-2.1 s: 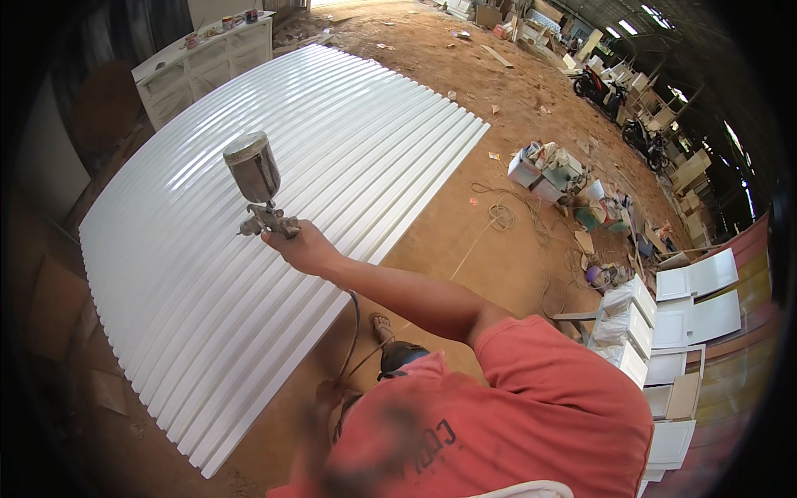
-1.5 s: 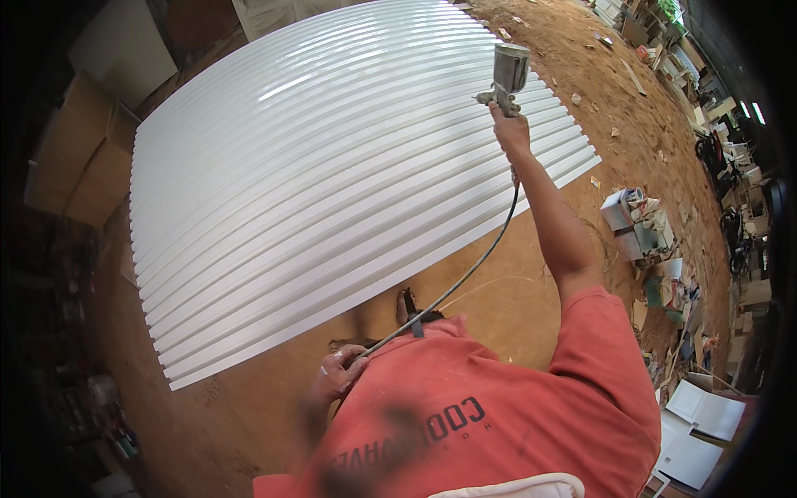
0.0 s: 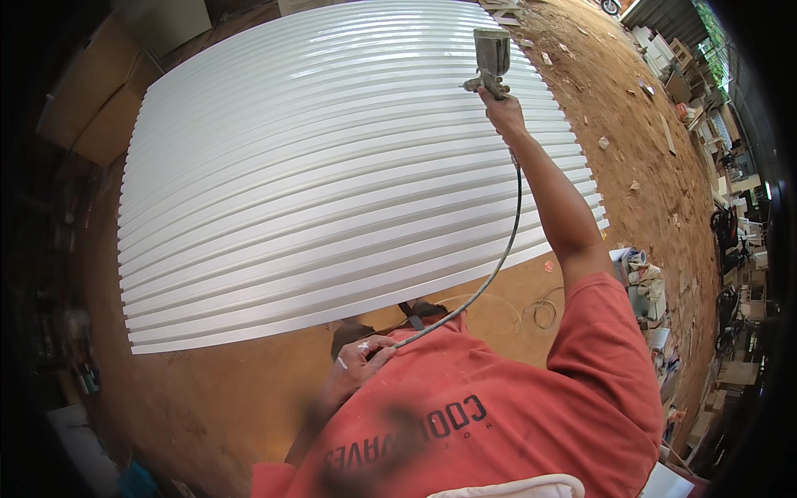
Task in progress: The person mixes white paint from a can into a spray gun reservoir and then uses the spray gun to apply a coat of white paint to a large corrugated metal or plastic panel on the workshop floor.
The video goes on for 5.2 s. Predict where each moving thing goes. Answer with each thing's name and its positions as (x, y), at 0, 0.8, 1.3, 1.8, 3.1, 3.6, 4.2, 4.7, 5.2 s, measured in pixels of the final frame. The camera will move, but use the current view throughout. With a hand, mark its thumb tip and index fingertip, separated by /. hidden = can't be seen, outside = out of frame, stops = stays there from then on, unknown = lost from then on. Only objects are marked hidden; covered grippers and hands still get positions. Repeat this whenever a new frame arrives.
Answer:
metal spray gun with paint cup: (491, 71) (559, 68) (400, 40) (454, 34) (407, 18) (481, 21) (552, 66) (418, 60) (512, 81)
air hose: (496, 270) (552, 245) (514, 233) (527, 223) (515, 199) (524, 199) (557, 230) (540, 247) (558, 260)
left hand: (390, 350)/(395, 347) (464, 334)/(468, 323) (451, 345)/(456, 332) (459, 336)/(463, 323) (477, 328)/(477, 306) (475, 324)/(476, 299) (485, 327)/(488, 303) (483, 336)/(485, 321) (480, 335)/(486, 322)
right hand: (478, 91)/(487, 106) (543, 81)/(552, 97) (400, 63)/(409, 74) (447, 50)/(461, 70) (405, 36)/(415, 53) (471, 37)/(482, 52) (538, 78)/(548, 93) (423, 85)/(428, 95) (506, 101)/(511, 112)

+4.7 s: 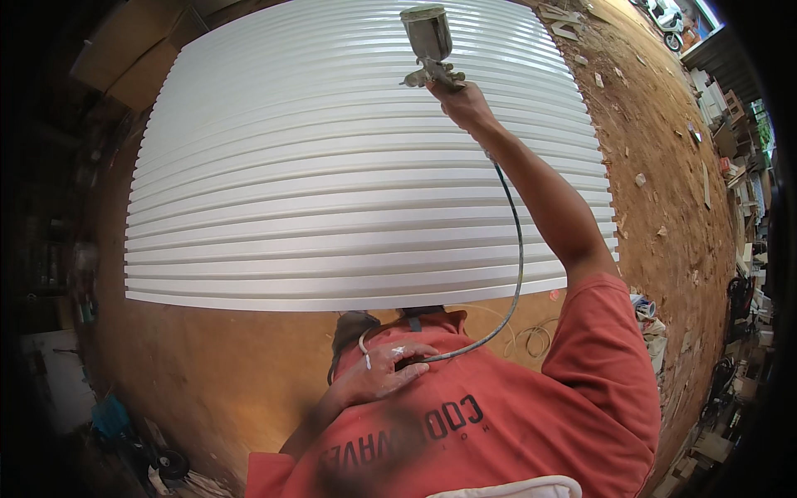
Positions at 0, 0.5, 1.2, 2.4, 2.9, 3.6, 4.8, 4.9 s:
metal spray gun with paint cup: (431, 57) (539, 94) (562, 133) (208, 68) (251, 63) (119, 142) (143, 151) (127, 161)
air hose: (517, 293) (539, 309) (512, 340) (199, 264) (194, 287) (135, 300) (148, 329) (141, 325)
left hand: (426, 369)/(436, 355) (425, 368)/(437, 355) (371, 372)/(385, 362) (172, 350)/(177, 344) (150, 339)/(156, 337) (127, 341)/(131, 338) stops
right hand: (431, 85)/(439, 96) (527, 116)/(533, 129) (546, 151)/(553, 168) (204, 89)/(224, 100) (236, 92)/(270, 98) (119, 162)/(137, 161) (143, 173)/(162, 180) (127, 183)/(145, 185)

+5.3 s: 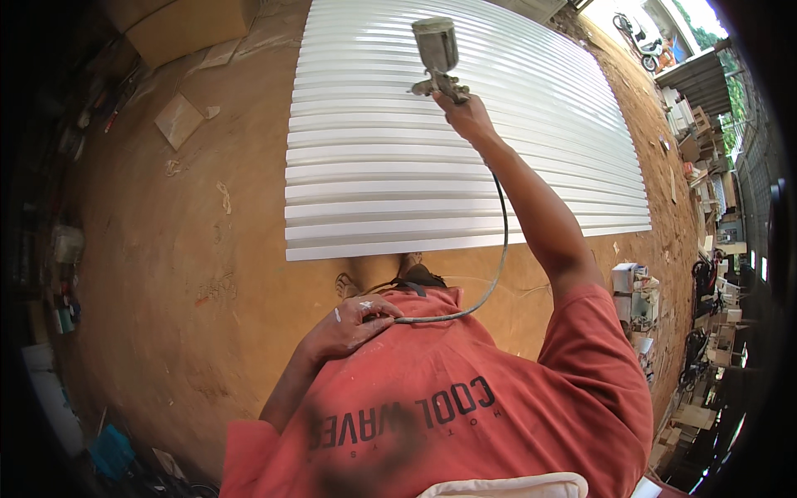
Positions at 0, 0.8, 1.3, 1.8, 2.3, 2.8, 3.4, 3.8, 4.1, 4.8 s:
metal spray gun with paint cup: (438, 70) (541, 125) (402, 100) (564, 172) (533, 178) (392, 155) (580, 211) (523, 202) (404, 189) (567, 238)
air hose: (498, 274) (510, 307) (469, 323) (495, 335) (480, 350) (442, 354) (488, 364) (483, 358) (436, 351) (479, 388)
left hand: (391, 322)/(398, 318) (387, 325)/(393, 321) (383, 332)/(389, 329) (389, 324)/(395, 321) (387, 326)/(393, 323) (390, 334)/(396, 330) (397, 329)/(404, 327) (394, 326)/(400, 325) (394, 331)/(399, 330) (397, 340)/(403, 338)
right hand: (436, 96)/(444, 108) (523, 142)/(525, 156) (401, 135)/(405, 144) (543, 186)/(538, 206) (511, 199)/(507, 211) (390, 199)/(393, 200) (557, 219)/(551, 231) (502, 228)/(499, 236) (399, 233)/(405, 237) (541, 253)/(533, 260)

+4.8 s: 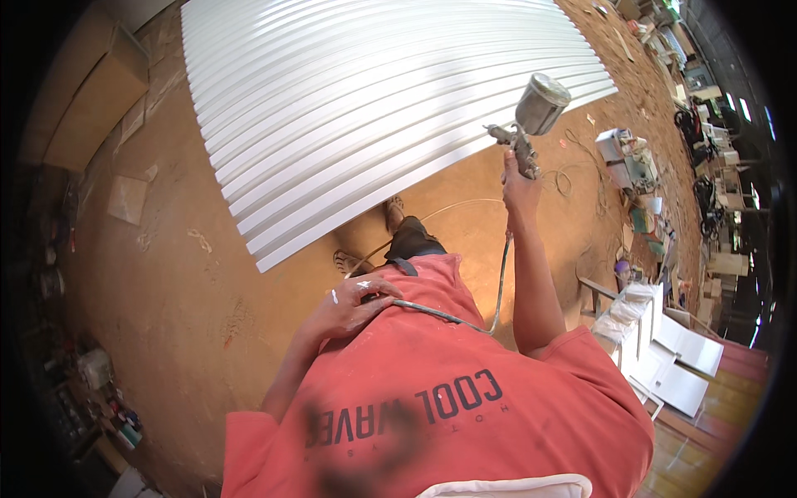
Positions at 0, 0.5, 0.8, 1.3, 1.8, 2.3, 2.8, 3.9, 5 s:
metal spray gun with paint cup: (529, 127) (481, 140) (343, 183) (474, 158) (552, 174) (359, 230) (500, 197) (361, 302) (557, 205)
air hose: (496, 317) (469, 311) (472, 320) (527, 345) (516, 361) (441, 379) (451, 379) (415, 414) (525, 344)
left hand: (391, 302)/(397, 297) (415, 295)/(421, 293) (435, 313)/(438, 309) (457, 332)/(461, 326) (442, 349)/(443, 344) (412, 372)/(416, 367) (415, 369)/(421, 364) (379, 403)/(385, 398) (481, 328)/(480, 326)
right hand: (508, 152)/(503, 162) (470, 176)/(470, 182) (364, 227)/(369, 226) (474, 199)/(469, 196) (531, 199)/(526, 204) (372, 281)/(370, 260) (480, 231)/(476, 235) (375, 338)/(378, 331) (543, 232)/(535, 231)

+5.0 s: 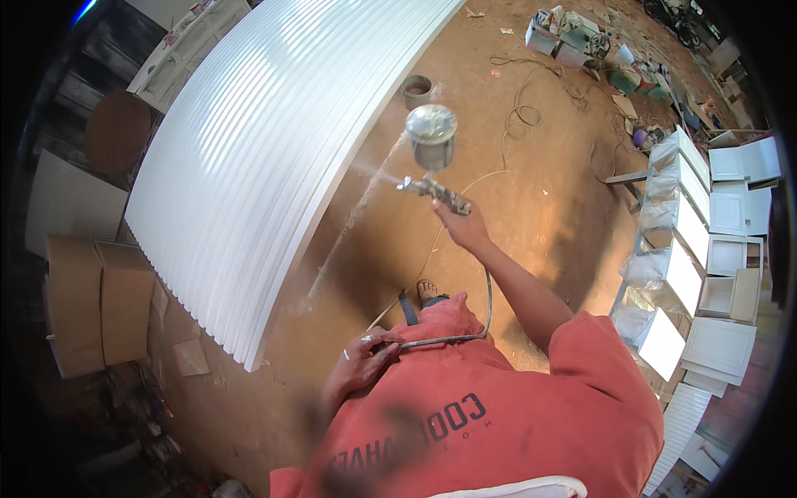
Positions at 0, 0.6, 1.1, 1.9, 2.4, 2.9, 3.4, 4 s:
metal spray gun with paint cup: (432, 164) (418, 66) (273, 160) (203, 201) (158, 230) (150, 173) (143, 216) (144, 182)
air hose: (481, 334) (453, 254) (347, 331) (220, 390) (186, 363) (153, 325) (139, 334) (136, 306)
left hand: (397, 347)/(402, 344) (368, 350)/(370, 341) (319, 406)/(320, 406) (202, 421)/(204, 424) (171, 372)/(175, 373) (144, 328)/(148, 328) (137, 314)/(140, 315) (132, 296)/(136, 297)
right hand: (433, 204)/(435, 205) (416, 92)/(431, 115) (272, 188)/(290, 203) (200, 223)/(221, 225) (161, 254)/(176, 255) (150, 194)/(166, 192) (141, 237)/(156, 237) (141, 204)/(155, 205)

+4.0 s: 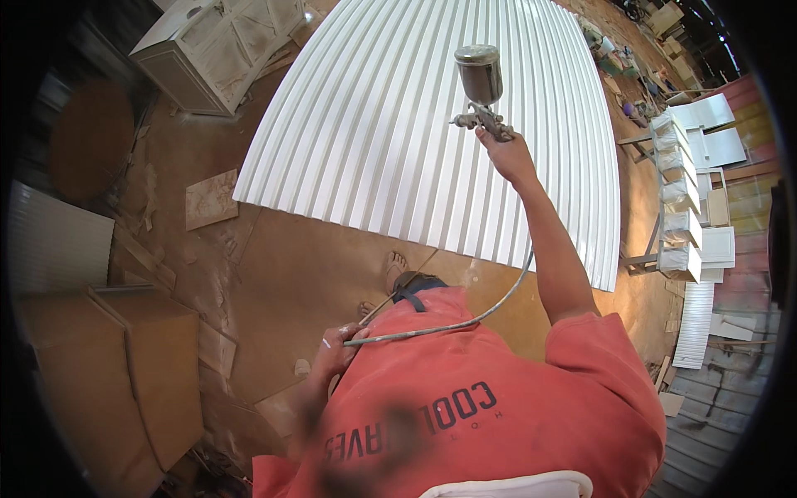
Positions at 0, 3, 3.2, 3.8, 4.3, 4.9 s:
metal spray gun with paint cup: (482, 100) (366, 182) (359, 279) (400, 293) (458, 338) (397, 189)
air hose: (479, 317) (263, 334) (253, 355) (275, 357) (288, 379) (275, 346)
left hand: (367, 333)/(367, 333) (236, 270)/(240, 272) (235, 277)/(241, 279) (245, 281)/(250, 285) stops
right hand: (477, 131)/(485, 140) (330, 214)/(360, 229) (320, 300)/(340, 313) (359, 307)/(372, 312) (412, 336)/(416, 345) (357, 218)/(386, 233)

